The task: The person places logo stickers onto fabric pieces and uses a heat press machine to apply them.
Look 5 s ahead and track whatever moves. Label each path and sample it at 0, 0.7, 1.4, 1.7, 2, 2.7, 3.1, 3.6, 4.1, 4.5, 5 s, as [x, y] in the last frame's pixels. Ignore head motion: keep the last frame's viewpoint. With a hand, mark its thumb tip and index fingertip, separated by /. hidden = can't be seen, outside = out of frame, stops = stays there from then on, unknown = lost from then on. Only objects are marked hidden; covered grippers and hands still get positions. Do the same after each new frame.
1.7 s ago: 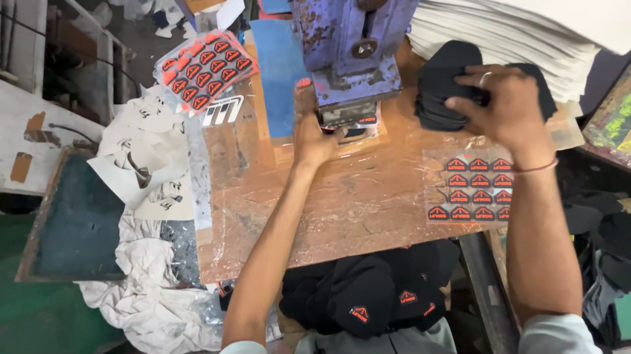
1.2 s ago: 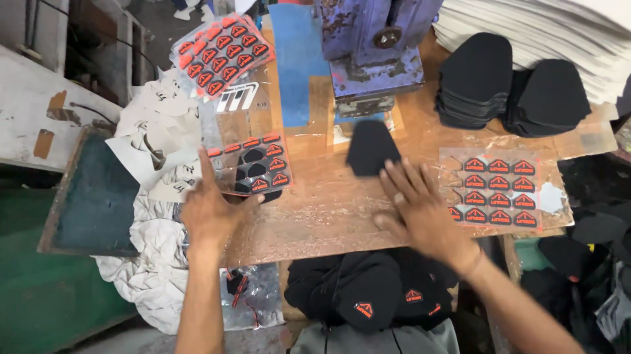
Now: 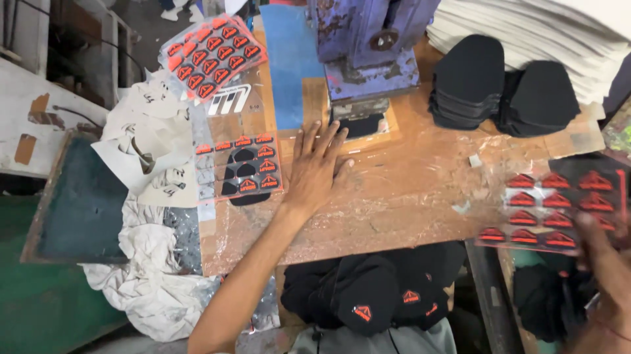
clear logo sticker sheet, mostly used up: [240, 169] [240, 169] [240, 169] [240, 169] [195, 206] [335, 185] [338, 237] [450, 185] [490, 189] stops
clear logo sticker sheet, mostly full: [550, 208] [390, 109] [396, 105] [400, 107] [400, 107] [400, 107] [400, 107] [400, 107] [403, 103] [325, 150] [255, 174]
black fabric piece: [246, 181] [246, 181] [246, 181] [246, 181] [190, 217] [324, 176] [335, 201] [360, 301] stops
black fabric piece: [361, 125] [361, 125] [361, 125] [361, 125] [361, 125] [361, 125] [361, 125] [361, 125] [363, 124] [286, 163] [213, 189]
black fabric piece: [470, 67] [470, 67] [470, 67] [470, 67] [470, 67] [470, 67] [470, 67] [470, 67] [470, 67] [474, 63] [366, 147]
left hand: [350, 162]/[343, 130] [352, 163]/[341, 130] [353, 163]/[347, 129] [329, 172]/[308, 136] [201, 224]/[192, 215] [333, 194]/[297, 159] [324, 177]/[313, 144] [363, 264]/[360, 214] [362, 121]/[342, 80] [299, 186]/[277, 140] [288, 183]/[247, 146]
right hand: [580, 226]/[583, 225] [412, 100]/[414, 96] [415, 96]/[413, 93] [423, 117]/[426, 100] [437, 183]/[438, 167] [369, 224]/[367, 217] [382, 252]/[376, 251] [488, 181]/[489, 172] [525, 162]/[548, 145] [458, 99]/[471, 78] [372, 217]/[378, 174]

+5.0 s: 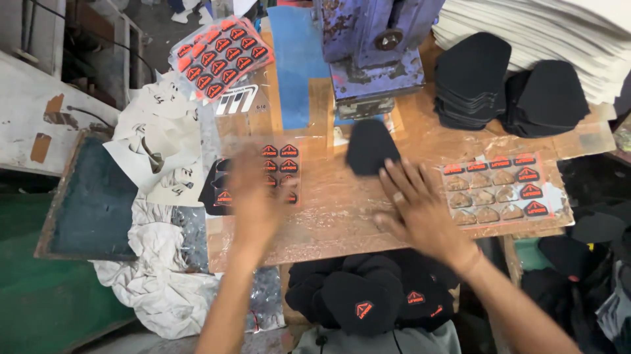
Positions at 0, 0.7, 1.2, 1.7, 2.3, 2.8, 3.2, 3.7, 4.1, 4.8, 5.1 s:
clear logo sticker sheet, mostly used up: [494, 191] [494, 191] [495, 190] [381, 169] [339, 134] stops
clear logo sticker sheet, mostly full: [261, 173] [260, 174] [260, 174] [260, 174] [260, 174] [260, 174] [260, 174] [258, 180] [311, 221] [413, 207] [469, 164]
black fabric piece: [221, 188] [224, 186] [224, 186] [224, 186] [224, 186] [224, 186] [224, 186] [225, 183] [288, 228] [327, 185] [349, 246]
black fabric piece: [372, 148] [364, 128] stops
left hand: [294, 183]/[254, 146] [358, 164]/[349, 131] [355, 166]/[348, 133] [357, 171]/[346, 127] [346, 161]/[347, 131] [346, 160]/[343, 131] [347, 161]/[343, 131] [242, 194]/[200, 166] [298, 247]/[277, 209] [336, 218]/[302, 147] [350, 257]/[346, 210]
right hand: [378, 217]/[384, 174] [377, 160]/[380, 124] [505, 179]/[541, 179] [398, 166]/[396, 160] [379, 135]/[384, 122] [373, 133]/[379, 127] [372, 136]/[377, 127] [418, 185]/[418, 174] [358, 227]/[361, 179] [426, 209]/[429, 207] [487, 176]/[504, 168]

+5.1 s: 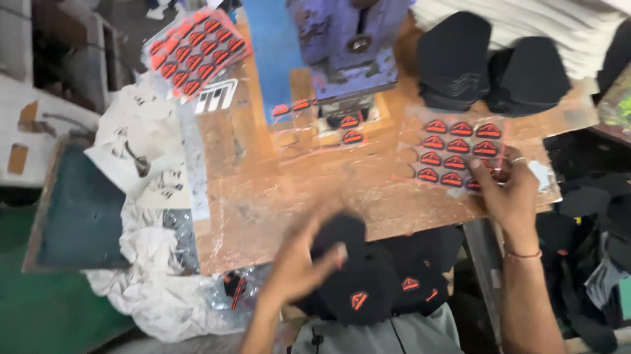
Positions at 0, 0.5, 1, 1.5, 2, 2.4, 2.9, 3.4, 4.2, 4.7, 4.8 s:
clear logo sticker sheet, mostly used up: [320, 126] [328, 124] [328, 133] [240, 190] [228, 193] [228, 193] [228, 193] [228, 193] [228, 193] [240, 193] [242, 195]
clear logo sticker sheet, mostly full: [454, 150] [459, 168] [494, 175] [494, 175] [494, 175] [494, 175] [445, 162] [362, 133] stops
black fabric piece: [338, 241] [357, 295] stops
black fabric piece: [345, 118] [335, 116] [335, 115] [247, 157] [246, 159] [246, 159] [246, 159] [246, 159] [246, 159] [252, 158] [254, 165]
black fabric piece: [455, 43] [455, 43] [453, 45] [367, 162] [343, 120] stops
left hand: [341, 252]/[333, 204] [338, 121]/[285, 64] [343, 115]/[308, 65] [253, 182]/[219, 137] [334, 157]/[323, 124] [337, 149]/[328, 123] [337, 154]/[330, 122] [329, 152]/[316, 114] [328, 151]/[329, 122] [252, 159]/[236, 126] [250, 176]/[234, 148]
right hand: [472, 161]/[488, 152] [494, 164]/[501, 163] [439, 86]/[454, 53] [377, 224]/[380, 187] [361, 153]/[363, 117] [378, 166]/[388, 137] [492, 151]/[495, 139] [392, 126]/[394, 110] [393, 126]/[401, 102] [422, 162]/[427, 141] [424, 172]/[427, 160]

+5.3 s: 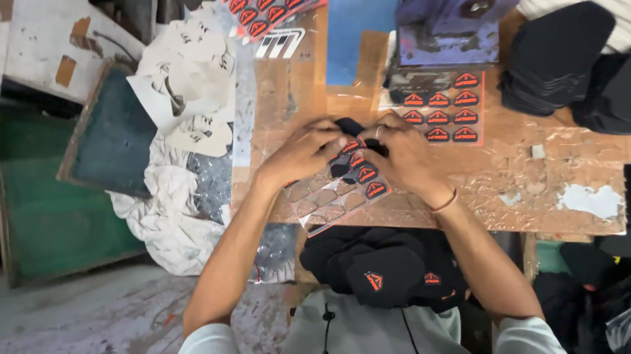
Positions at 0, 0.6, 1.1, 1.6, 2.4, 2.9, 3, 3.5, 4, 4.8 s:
clear logo sticker sheet, mostly used up: [335, 187] [486, 199] [491, 173] [535, 195] [545, 200] [545, 200] [545, 200] [545, 200] [563, 194] [379, 110]
clear logo sticker sheet, mostly full: [430, 110] [430, 110] [430, 110] [427, 111] [348, 162] [310, 152] stops
black fabric piece: [353, 148] [355, 159] [389, 290] [387, 299] stops
black fabric piece: [409, 96] [409, 96] [409, 96] [405, 92] [326, 125] [305, 114] stops
black fabric piece: [559, 41] [559, 41] [559, 41] [559, 41] [559, 41] [412, 101] [414, 103] [421, 97] [425, 90] [425, 90]
left hand: [342, 145]/[347, 142] [359, 164]/[337, 113] [390, 310]/[397, 269] [407, 92]/[368, 44] [326, 153]/[324, 142] [394, 131]/[386, 85] [395, 135]/[391, 94] [400, 138]/[395, 96] [399, 136]/[399, 98] [395, 139]/[397, 102]
right hand: [361, 154]/[362, 138] [544, 177]/[542, 178] [549, 165]/[558, 159] [592, 182]/[610, 171] [520, 160]/[523, 145] [413, 151]/[428, 106] [415, 152]/[430, 106] [420, 141]/[437, 100] [584, 213]/outside [431, 106]/[433, 92]

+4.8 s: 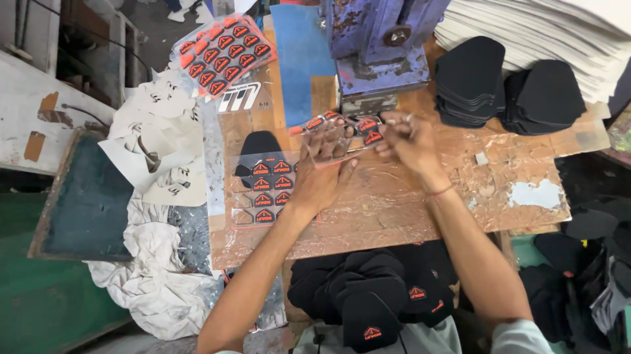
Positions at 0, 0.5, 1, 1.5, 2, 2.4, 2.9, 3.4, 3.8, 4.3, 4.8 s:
clear logo sticker sheet, mostly used up: [337, 140] [305, 152] [337, 116] [335, 114] [335, 113] [335, 112] [326, 115] [326, 115] [326, 115] [326, 115] [334, 116]
clear logo sticker sheet, mostly full: [272, 191] [272, 191] [272, 191] [272, 191] [272, 191] [272, 191] [236, 228] [335, 217] [407, 197] [454, 179] [482, 191]
black fabric piece: [260, 157] [260, 157] [260, 157] [260, 157] [260, 157] [260, 157] [196, 209] [334, 157] [330, 160] [369, 301] [373, 315]
left hand: [354, 164]/[350, 131] [355, 170]/[349, 142] [358, 160]/[351, 127] [354, 159]/[347, 127] [356, 158]/[349, 125] [352, 160]/[347, 126] [218, 223]/[192, 211] [340, 167]/[322, 143] [339, 187]/[308, 126] [373, 283]/[371, 234] [344, 139]/[359, 121]
right hand: [382, 130]/[382, 117] [338, 159]/[323, 135] [387, 114]/[386, 109] [379, 131]/[382, 123] [378, 127]/[381, 120] [380, 130]/[383, 121] [404, 198]/[405, 181] [354, 223]/[360, 222] [440, 181]/[440, 190] [497, 157]/[510, 145] [468, 117]/[501, 78]

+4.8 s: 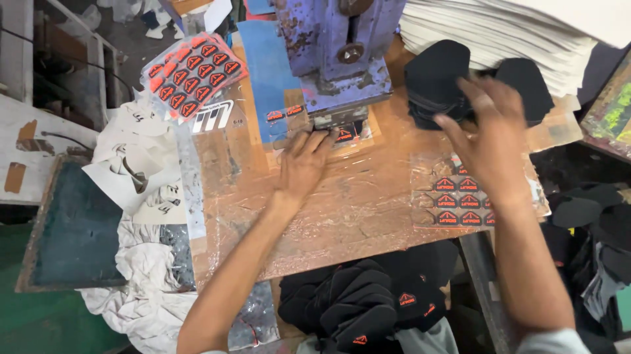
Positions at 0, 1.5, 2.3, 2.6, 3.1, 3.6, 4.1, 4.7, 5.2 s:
clear logo sticker sheet, mostly used up: [311, 128] [225, 194] [225, 194] [225, 194] [225, 194] [225, 194] [225, 194] [265, 219] [264, 239]
clear logo sticker sheet, mostly full: [458, 193] [458, 193] [458, 193] [535, 200] [358, 140] [353, 133] stops
black fabric piece: [342, 133] [248, 177] [248, 177] [248, 177] [248, 177] [248, 177] [248, 177] [282, 190] [273, 194]
black fabric piece: [437, 72] [340, 134] stops
left hand: [324, 149]/[336, 131] [336, 172]/[323, 137] [330, 166]/[323, 137] [330, 169]/[322, 138] [329, 172]/[318, 133] [330, 166]/[320, 134] [330, 167]/[317, 136] [281, 191]/[273, 181] [265, 165]/[276, 178]
right hand: [438, 120]/[463, 82] [355, 172]/[356, 132] [388, 190]/[416, 180] [563, 205]/[565, 209] [385, 130]/[383, 117] [378, 121]/[379, 106] [378, 121]/[380, 106] [355, 184]/[353, 172] [310, 242]/[305, 233]

